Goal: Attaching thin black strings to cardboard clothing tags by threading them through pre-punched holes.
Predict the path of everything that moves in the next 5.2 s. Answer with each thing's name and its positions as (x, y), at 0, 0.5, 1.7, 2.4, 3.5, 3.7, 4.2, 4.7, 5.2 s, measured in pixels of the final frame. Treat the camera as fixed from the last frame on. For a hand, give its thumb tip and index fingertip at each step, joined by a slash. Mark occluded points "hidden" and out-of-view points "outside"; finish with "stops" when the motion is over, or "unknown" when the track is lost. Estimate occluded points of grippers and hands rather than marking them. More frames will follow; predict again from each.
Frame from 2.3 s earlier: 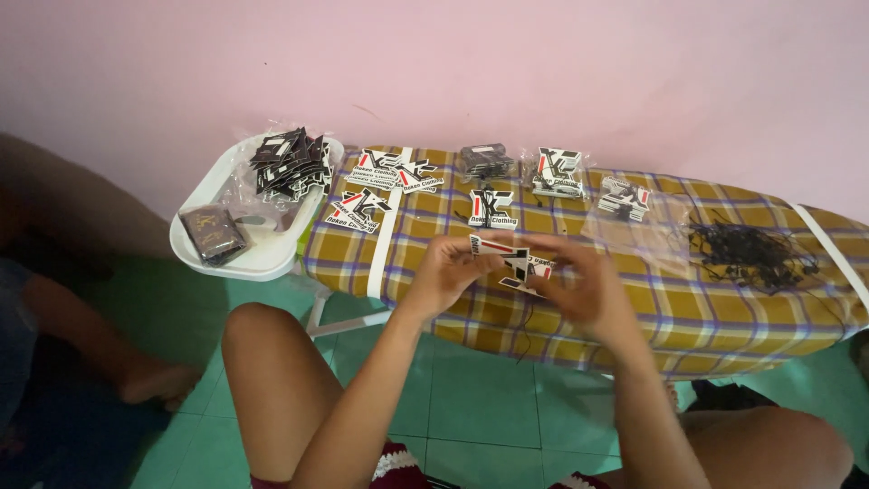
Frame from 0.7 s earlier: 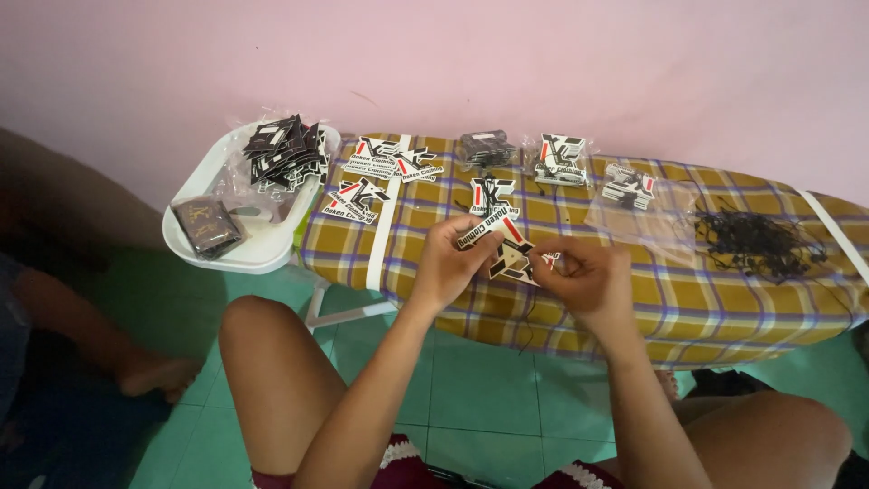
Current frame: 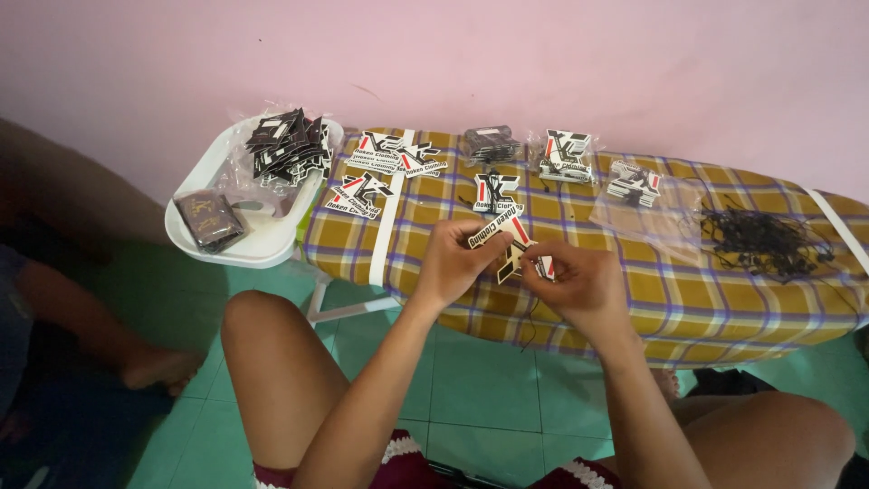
white, black and red logo tag: (500, 232) (500, 237) (484, 220) (535, 234) (538, 261) (532, 258) (537, 253) (535, 262) (543, 260)
thin black string: hidden hidden (524, 264) hidden (534, 310) stops
left hand: (507, 242)/(501, 254) (518, 246)/(509, 255) (485, 211)/(485, 229) (547, 227)/(537, 213) (532, 254)/(532, 247) (528, 275)/(531, 255) (527, 275)/(531, 256) (527, 280)/(529, 263) (536, 285)/(525, 266)
right hand: (521, 265)/(519, 256) (516, 261)/(531, 252) (536, 299)/(538, 297) (514, 385)/(520, 389) (559, 307)/(550, 294) (546, 287)/(546, 253) (549, 266)/(544, 245) (548, 279)/(542, 264) (565, 294)/(568, 290)

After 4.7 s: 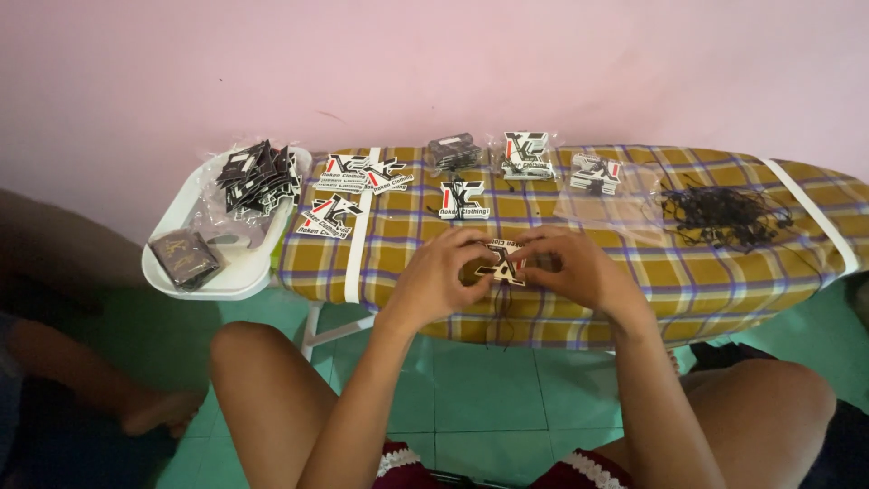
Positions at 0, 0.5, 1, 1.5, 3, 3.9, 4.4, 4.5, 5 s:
white, black and red logo tag: (329, 217) (329, 217) (329, 217) (329, 217) (329, 217) (352, 236) (360, 220) (390, 226) (498, 274)
thin black string: hidden hidden hidden hidden hidden (672, 201) (550, 224) (524, 238) (486, 251)
left hand: (494, 280)/(495, 264) (501, 285)/(492, 267) (505, 284)/(489, 273) (504, 287)/(485, 276) (345, 230)/(332, 203) (352, 238)/(359, 227) (359, 208)/(340, 188) (395, 213)/(393, 209) (478, 254)/(501, 238)
right hand: (517, 277)/(510, 263) (532, 290)/(535, 285) (502, 308)/(519, 315) (505, 334)/(531, 332) (696, 222)/(697, 220) (681, 192)/(674, 197) (563, 240)/(559, 231) (536, 244)/(531, 233) (495, 261)/(493, 246)

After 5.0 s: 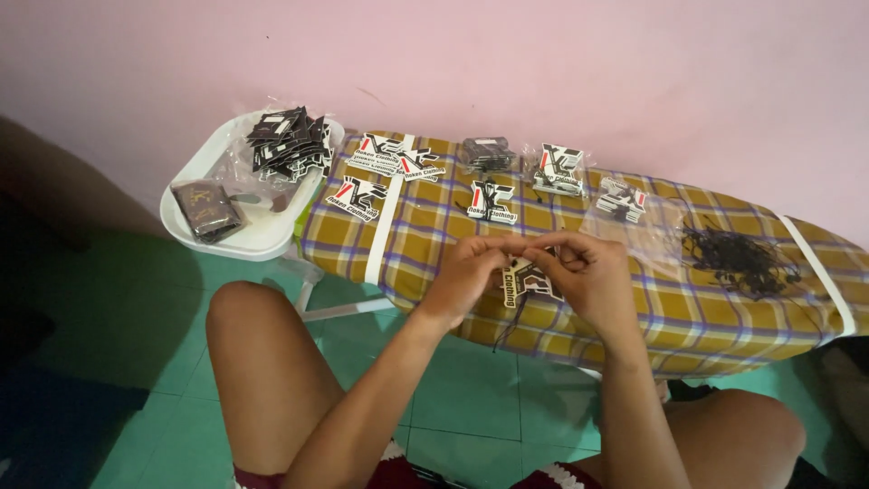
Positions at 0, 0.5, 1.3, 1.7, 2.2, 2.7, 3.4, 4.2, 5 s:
white, black and red logo tag: (527, 278) (519, 291) (497, 246) (489, 233) (493, 228) (490, 232) (496, 234) (507, 243) (508, 244)
thin black string: (519, 254) (548, 259) (555, 235) (538, 239) (533, 234) (520, 240) (522, 243) hidden (547, 245)
left hand: (509, 256)/(533, 244) (529, 268)/(534, 261) (502, 253)/(509, 223) (495, 238)/(480, 202) (494, 238)/(489, 211) (493, 235)/(492, 211) (498, 234)/(498, 217) (513, 244)/(505, 235) (506, 246)/(498, 235)
right hand: (526, 265)/(527, 251) (552, 269)/(559, 254) (596, 236)/(611, 264) (550, 249)/(555, 212) (550, 234)/(550, 234) (528, 238)/(531, 237) (526, 237)/(525, 240) (533, 251)/(536, 242) (554, 252)/(557, 236)

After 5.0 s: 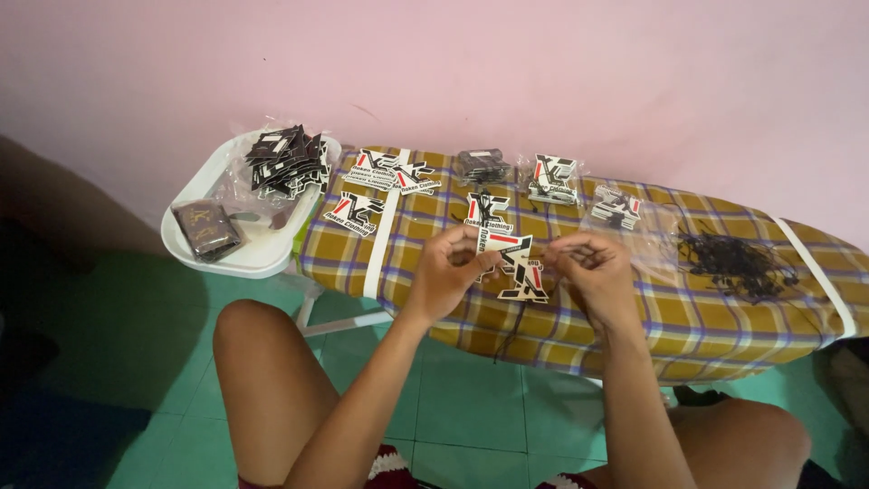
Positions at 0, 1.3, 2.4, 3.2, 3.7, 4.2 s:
white, black and red logo tag: (502, 254) (496, 248) (496, 246) (517, 259) (525, 272) (518, 275)
thin black string: (542, 254) (537, 243) (536, 241) (567, 319) (529, 330) (529, 330)
left hand: (500, 256)/(493, 246) (496, 250)/(490, 247) (493, 249)/(484, 224) (523, 244)/(525, 230) (526, 285)/(522, 268) (519, 299)/(515, 289)
right hand: (549, 260)/(552, 245) (550, 254)/(555, 234) (551, 258)/(546, 252) (604, 334)/(597, 342) (571, 301)/(559, 283) (540, 306)/(532, 288)

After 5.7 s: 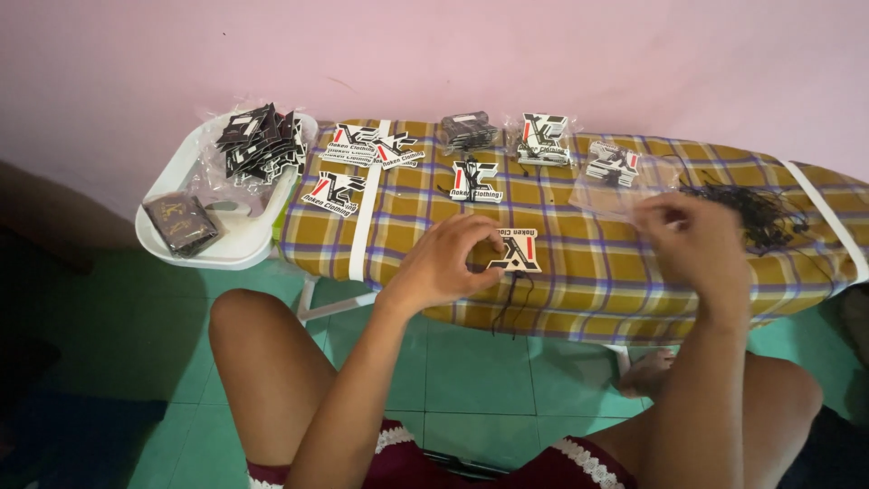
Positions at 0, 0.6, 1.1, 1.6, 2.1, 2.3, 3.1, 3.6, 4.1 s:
white, black and red logo tag: (334, 194) (334, 194) (334, 194) (334, 194) (334, 194) (334, 194) (332, 186) (336, 177) (495, 206)
thin black string: hidden hidden hidden (719, 197) (646, 196) (645, 196) (644, 200) (632, 197) (537, 214)
left hand: (501, 273)/(498, 258) (504, 276)/(498, 259) (504, 276)/(499, 259) (510, 281)/(506, 241) (350, 196)/(329, 179) (347, 200)/(317, 189) (338, 195)/(319, 171) (329, 186)/(316, 174) (513, 230)/(516, 216)
right hand: (639, 219)/(635, 216) (700, 221)/(692, 216) (735, 199)/(731, 197) (728, 183)/(725, 194) (654, 198)/(654, 205) (652, 194)/(656, 206) (642, 199)/(647, 212) (635, 200)/(636, 205) (547, 227)/(542, 225)

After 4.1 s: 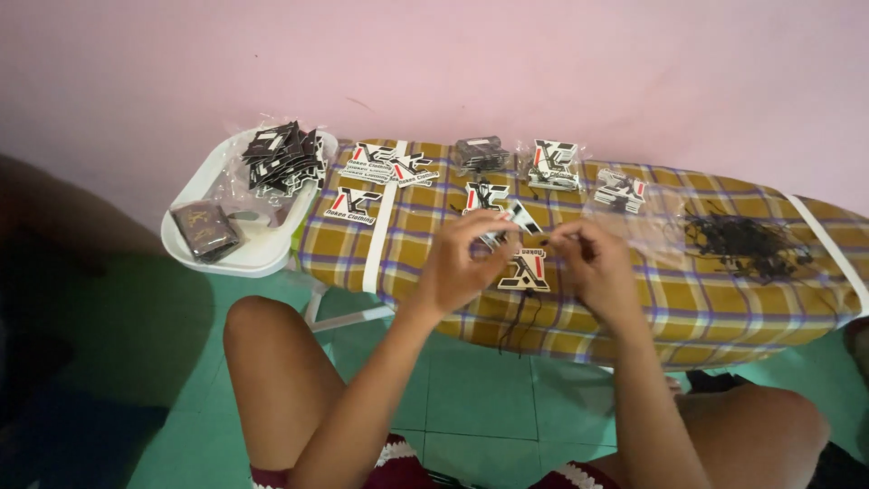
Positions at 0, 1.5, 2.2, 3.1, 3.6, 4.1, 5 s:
white, black and red logo tag: (506, 225) (494, 236) (495, 235) (498, 236) (501, 237) (499, 237) (510, 243)
thin black string: (546, 235) (564, 237) (557, 231) (552, 229) (550, 231) (536, 240) (535, 245)
left hand: (523, 249)/(525, 236) (505, 243)/(502, 239) (500, 238)/(505, 226) (503, 246)/(509, 228) (504, 247)/(506, 216) (510, 247)/(496, 214) (518, 256)/(515, 242)
right hand: (555, 248)/(550, 245) (676, 223)/(664, 244) (596, 215)/(592, 223) (561, 229)/(567, 211) (553, 240)/(559, 226) (536, 242)/(543, 229) (537, 245)/(534, 242)

